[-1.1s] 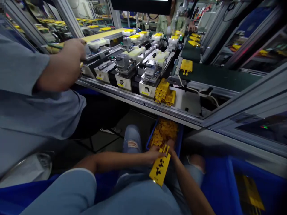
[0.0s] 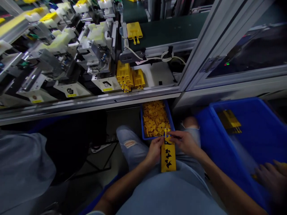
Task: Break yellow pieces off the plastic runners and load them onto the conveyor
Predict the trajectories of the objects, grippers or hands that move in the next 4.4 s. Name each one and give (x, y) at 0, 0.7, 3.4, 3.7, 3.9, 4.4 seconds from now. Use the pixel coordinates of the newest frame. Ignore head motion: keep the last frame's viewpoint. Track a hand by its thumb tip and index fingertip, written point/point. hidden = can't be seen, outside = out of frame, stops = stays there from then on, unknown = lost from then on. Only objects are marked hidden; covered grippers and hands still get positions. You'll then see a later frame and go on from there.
yellow printed plastic case with prongs: (134, 30) (134, 30) (150, 33) (160, 31) (156, 92) (169, 155)
small yellow plastic piece: hidden hidden hidden hidden (171, 113) (173, 129)
left hand: (165, 137)/(167, 140) (166, 142)/(166, 144) (160, 51)/(160, 36) (168, 35)/(166, 21) (156, 83)/(148, 79) (165, 139)/(165, 138)

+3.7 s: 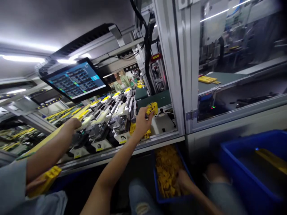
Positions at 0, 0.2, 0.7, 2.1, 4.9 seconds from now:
yellow printed plastic case with prongs: (152, 109) (155, 142) outside outside hidden
yellow printed plastic case with prongs: hidden hidden hidden (140, 108) (171, 157)
small yellow plastic piece: hidden (182, 160) (183, 180) (181, 213) hidden
left hand: (153, 113)/(151, 108) (151, 139)/(148, 135) (178, 195)/(181, 195) outside (166, 157)/(167, 158)
right hand: (175, 178)/(177, 179) (182, 161)/(183, 163) (183, 179)/(182, 173) outside (204, 157)/(206, 158)

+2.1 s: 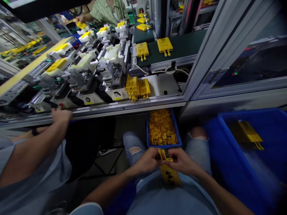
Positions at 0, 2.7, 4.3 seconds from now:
yellow printed plastic case with prongs: (142, 50) (170, 120) (173, 167)
left hand: (168, 164)/(170, 162) (166, 119)/(164, 120) unknown
right hand: (165, 162)/(173, 163) (201, 122)/(201, 123) (172, 152)/(176, 154)

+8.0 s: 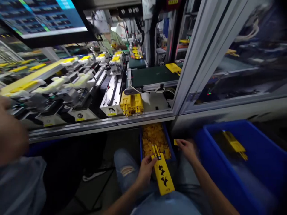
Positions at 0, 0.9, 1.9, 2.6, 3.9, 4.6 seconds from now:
yellow printed plastic case with prongs: (163, 174) (172, 182) (170, 195) (176, 186) (177, 188) (173, 179)
left hand: (158, 158)/(157, 156) (167, 160)/(169, 165) (171, 181)/(171, 180) (177, 178)/(176, 173) unknown
right hand: (176, 141)/(174, 142) (170, 163)/(168, 163) (166, 180)/(173, 181) (179, 170)/(177, 169) (182, 176)/(179, 172) (177, 167)/(179, 161)

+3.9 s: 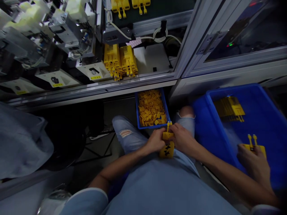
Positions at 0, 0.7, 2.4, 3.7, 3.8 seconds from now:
yellow printed plastic case with prongs: (167, 146) (164, 140) (175, 141) (170, 148) (170, 148)
right hand: (173, 137)/(171, 134) (169, 131)/(172, 125) unknown

